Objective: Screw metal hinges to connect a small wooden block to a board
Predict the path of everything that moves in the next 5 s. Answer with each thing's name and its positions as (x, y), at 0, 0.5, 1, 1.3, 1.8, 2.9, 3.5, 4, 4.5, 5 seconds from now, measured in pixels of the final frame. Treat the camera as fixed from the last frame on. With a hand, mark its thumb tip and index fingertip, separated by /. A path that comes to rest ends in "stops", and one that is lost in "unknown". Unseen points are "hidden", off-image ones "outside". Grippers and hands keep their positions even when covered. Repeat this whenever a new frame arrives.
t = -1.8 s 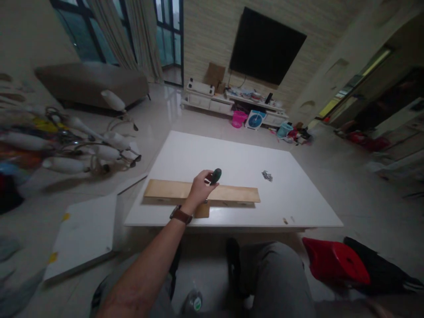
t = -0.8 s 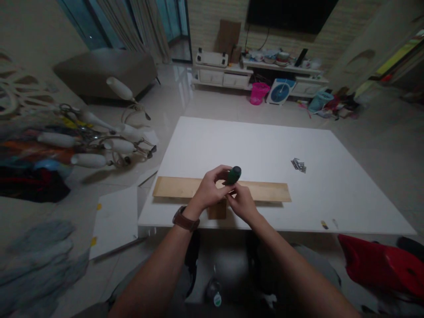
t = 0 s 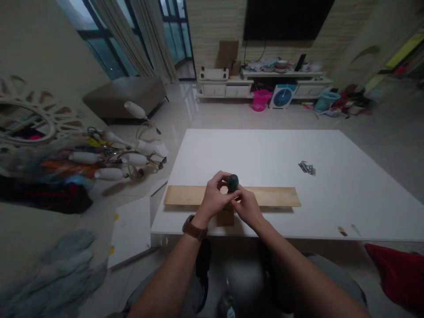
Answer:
green-handled screwdriver: (233, 183) (235, 186) (235, 184) (241, 182) (250, 180) (234, 199) (228, 204) (226, 204) stops
left hand: (243, 192)/(234, 181) (244, 193)/(235, 179) (244, 191)/(235, 178) (244, 190)/(237, 179) (227, 197)/(232, 185) (220, 213)/(219, 220) stops
right hand: (231, 199)/(228, 193) (232, 199)/(229, 192) (233, 197)/(229, 189) (234, 197)/(229, 187) (240, 190)/(240, 182) (237, 204)/(234, 204) (232, 206)/(229, 204) stops

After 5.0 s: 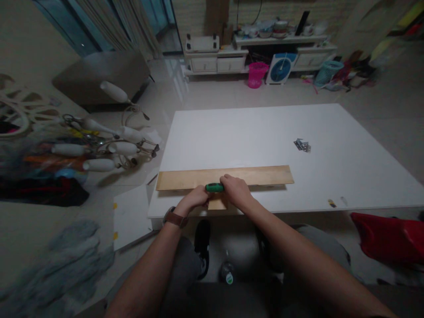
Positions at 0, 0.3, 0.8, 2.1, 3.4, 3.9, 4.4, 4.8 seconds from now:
green-handled screwdriver: (216, 187) (215, 190) (216, 189) (219, 191) (247, 201) (245, 199) (249, 180) (253, 175)
small wooden block with metal hinge: (217, 202) (217, 203) (218, 202) (218, 203) (219, 186) (217, 180) (226, 197) (229, 178)
left hand: (213, 196)/(210, 201) (210, 199)/(210, 202) (210, 199)/(209, 201) (209, 201)/(209, 202) (219, 179)/(213, 185) (215, 173)/(212, 178) (236, 185)/(228, 193) (226, 180)/(224, 169)
right hand: (224, 185)/(222, 185) (223, 186)/(221, 187) (224, 185)/(221, 186) (225, 186)/(223, 189) (255, 198)/(250, 199) (253, 196)/(248, 196) (234, 184)/(234, 185) (235, 179)/(241, 179)

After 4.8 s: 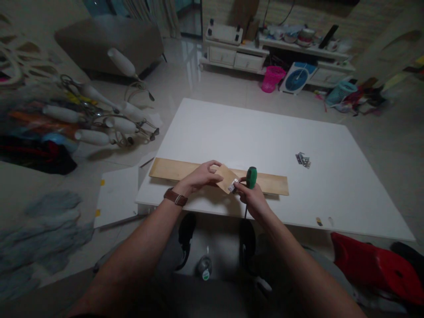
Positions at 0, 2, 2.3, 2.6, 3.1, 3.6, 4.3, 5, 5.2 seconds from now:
green-handled screwdriver: (251, 180) hidden (264, 170) (265, 172) (261, 173) (259, 176) (253, 175) (256, 174) (252, 172)
left hand: (223, 181)/(223, 169) (223, 188)/(231, 182) (224, 187)/(232, 180) (223, 187)/(231, 179) (223, 188)/(230, 185) stops

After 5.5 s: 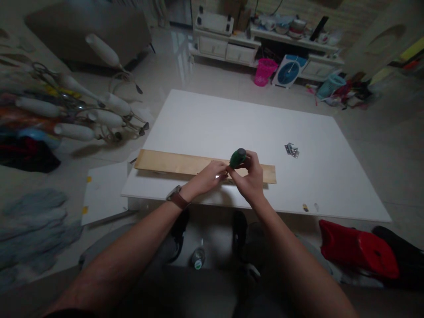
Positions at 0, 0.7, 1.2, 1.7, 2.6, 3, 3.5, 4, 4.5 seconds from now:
right hand: (230, 167)/(238, 154) (226, 172)/(231, 164) (226, 171)/(230, 166) (226, 168)/(230, 166) (226, 169)/(230, 164) (226, 168)/(230, 160) stops

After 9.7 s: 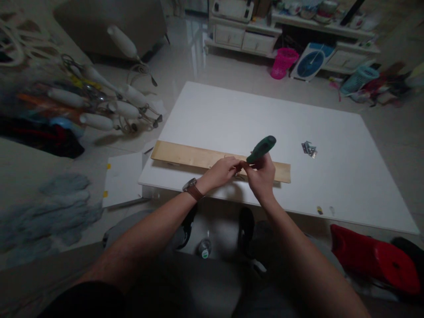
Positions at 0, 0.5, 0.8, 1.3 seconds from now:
green-handled screwdriver: (260, 150) (254, 148) (255, 145) (276, 152)
right hand: (242, 161)/(250, 158) (241, 163)/(248, 158) (244, 161)/(250, 153) (255, 157)/(263, 153)

